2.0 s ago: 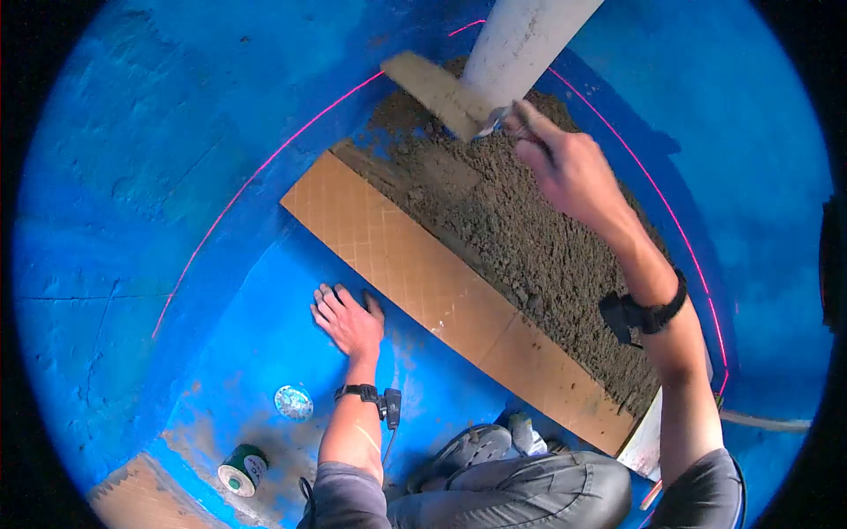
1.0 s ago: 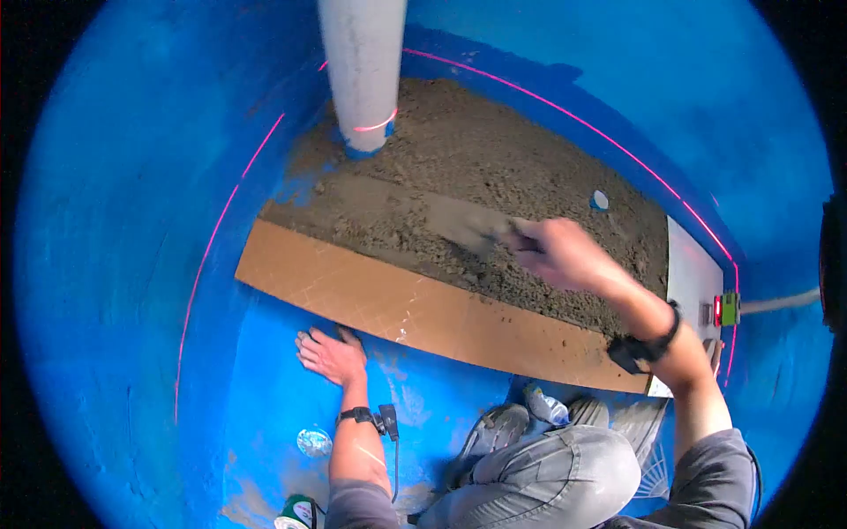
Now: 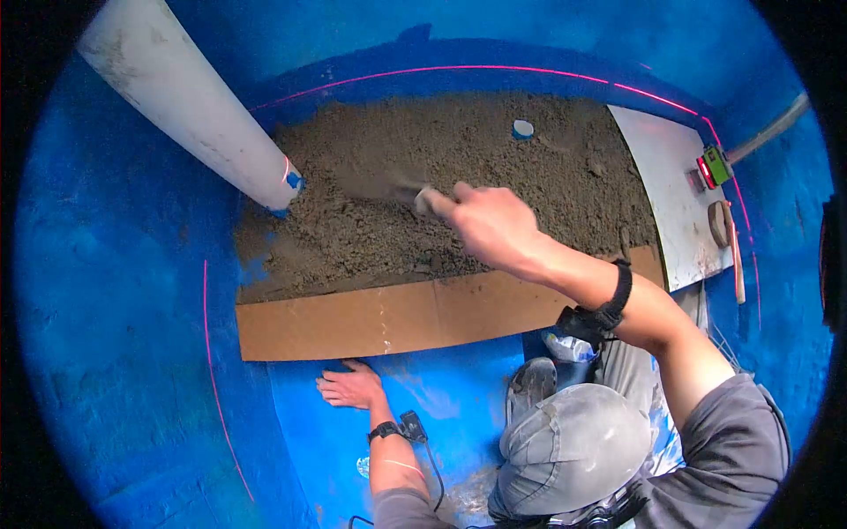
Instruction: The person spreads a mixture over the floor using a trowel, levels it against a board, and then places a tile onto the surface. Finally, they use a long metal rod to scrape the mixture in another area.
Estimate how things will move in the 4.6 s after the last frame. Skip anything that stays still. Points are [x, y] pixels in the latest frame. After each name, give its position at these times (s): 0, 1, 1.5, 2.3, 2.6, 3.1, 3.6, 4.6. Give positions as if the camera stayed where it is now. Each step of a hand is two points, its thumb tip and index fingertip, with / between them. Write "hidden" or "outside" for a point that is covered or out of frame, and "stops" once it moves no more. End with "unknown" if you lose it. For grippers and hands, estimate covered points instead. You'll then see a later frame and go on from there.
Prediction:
metal trowel: [394, 193] [395, 252] [473, 246] [444, 193] [405, 160] [374, 188] [335, 130] [559, 118]
right hand: [460, 219]/[443, 199] [459, 279]/[431, 257] [531, 294]/[508, 257] [469, 221]/[469, 214] [424, 185]/[431, 194] [404, 208]/[405, 215] [344, 149]/[346, 158] [581, 142]/[581, 135]

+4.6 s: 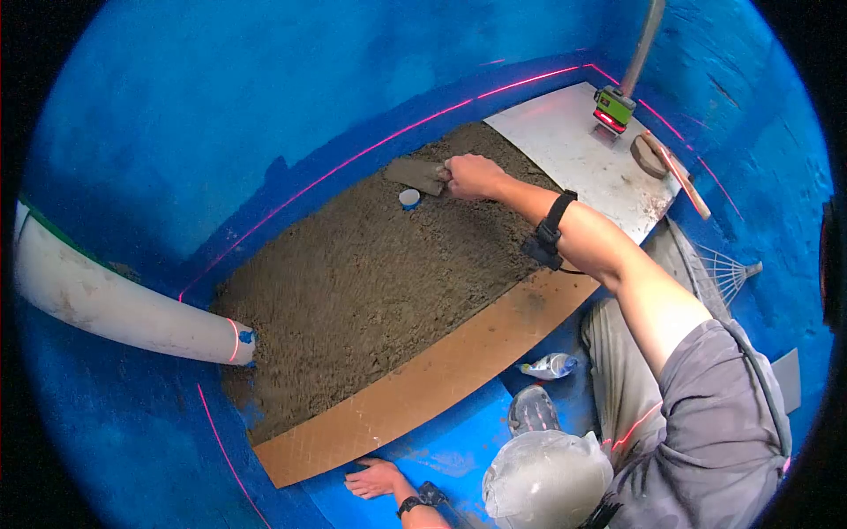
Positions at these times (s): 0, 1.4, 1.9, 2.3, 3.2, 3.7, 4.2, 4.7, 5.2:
metal trowel: [426, 176] [464, 270] [565, 208] [590, 219] [594, 225] [435, 294] [342, 392] [342, 367] [366, 348]
right hand: [455, 187]/[455, 178] [503, 295]/[493, 268] [587, 242]/[589, 220] [618, 242]/[622, 236] [631, 240]/[634, 240] [479, 291]/[481, 284] [384, 399]/[382, 386] [376, 398]/[375, 381] [425, 364]/[402, 336]

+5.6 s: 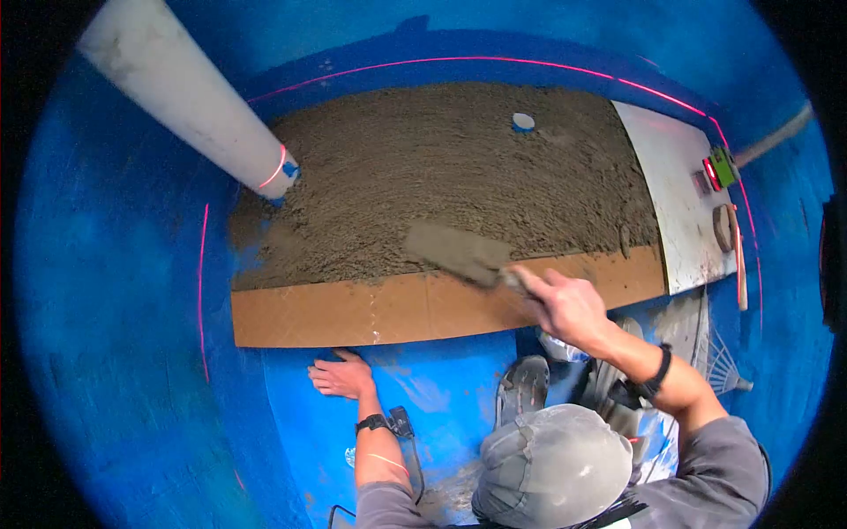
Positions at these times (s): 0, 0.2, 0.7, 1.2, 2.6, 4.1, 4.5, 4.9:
metal trowel: [476, 259] [429, 243] [409, 217] [502, 221] [333, 143] [377, 186] [442, 142] [447, 148]
right hand: [531, 303]/[515, 268] [490, 297]/[491, 283] [418, 277]/[427, 264] [510, 275]/[516, 268] [320, 179]/[329, 162] [373, 241]/[380, 227] [440, 185]/[444, 167] [475, 173]/[484, 177]

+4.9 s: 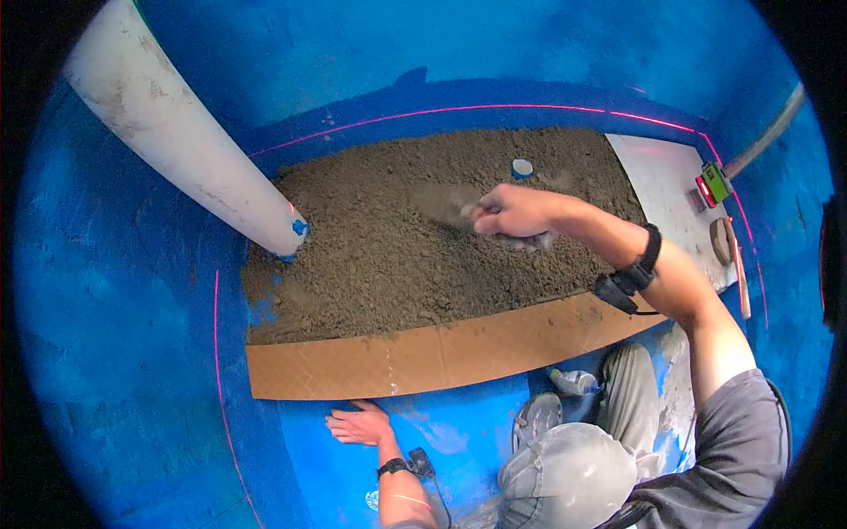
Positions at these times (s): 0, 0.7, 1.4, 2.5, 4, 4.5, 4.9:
metal trowel: [454, 208] [475, 266] [582, 261] [691, 426] [684, 422] stops
left hand: [352, 401]/[332, 411] [351, 400]/[333, 412] [350, 401]/[332, 412] [348, 400]/[329, 410] [447, 432]/[389, 406] [435, 434]/[383, 404] [433, 438]/[382, 405]
right hand: [482, 230]/[491, 234] [508, 294]/[516, 294] [605, 291]/[608, 285] [680, 443]/[687, 444] [695, 431]/[698, 435] [697, 423]/[702, 428] [698, 422]/[703, 424]

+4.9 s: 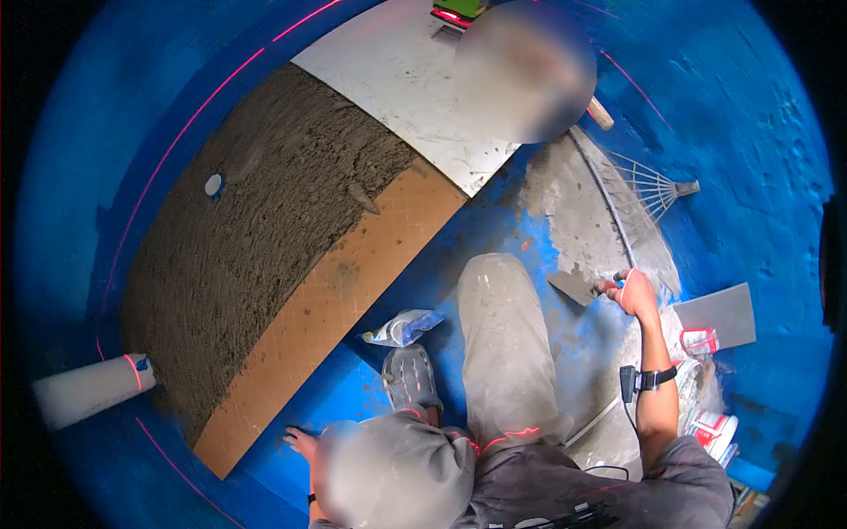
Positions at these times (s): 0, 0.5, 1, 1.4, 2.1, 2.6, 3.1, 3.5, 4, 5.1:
metal trowel: [582, 287] [582, 286] [580, 287] [578, 282] [585, 277] [592, 274] [598, 272] [603, 270] hidden hidden
long metal ruler: [621, 229] [621, 229] [621, 229] [621, 229] [621, 229] [621, 229] [621, 229] [621, 229] [642, 277] outside
left hand: [336, 433]/[285, 431] [335, 429]/[285, 432] [338, 428]/[288, 432] [335, 431]/[286, 433] [337, 432]/[286, 432] [340, 432]/[289, 434] [342, 433]/[290, 433] [344, 398]/[303, 386] [417, 340]/[386, 313] [809, 290]/[790, 266]
right hand: [605, 289]/[619, 283] [602, 284]/[620, 276] [601, 287]/[619, 289] [600, 282]/[621, 288] [596, 275]/[617, 279] [636, 367]/[619, 359] [634, 357]/[617, 351] [596, 276]/[601, 279] [633, 248]/[633, 249] [734, 519]/[726, 516]

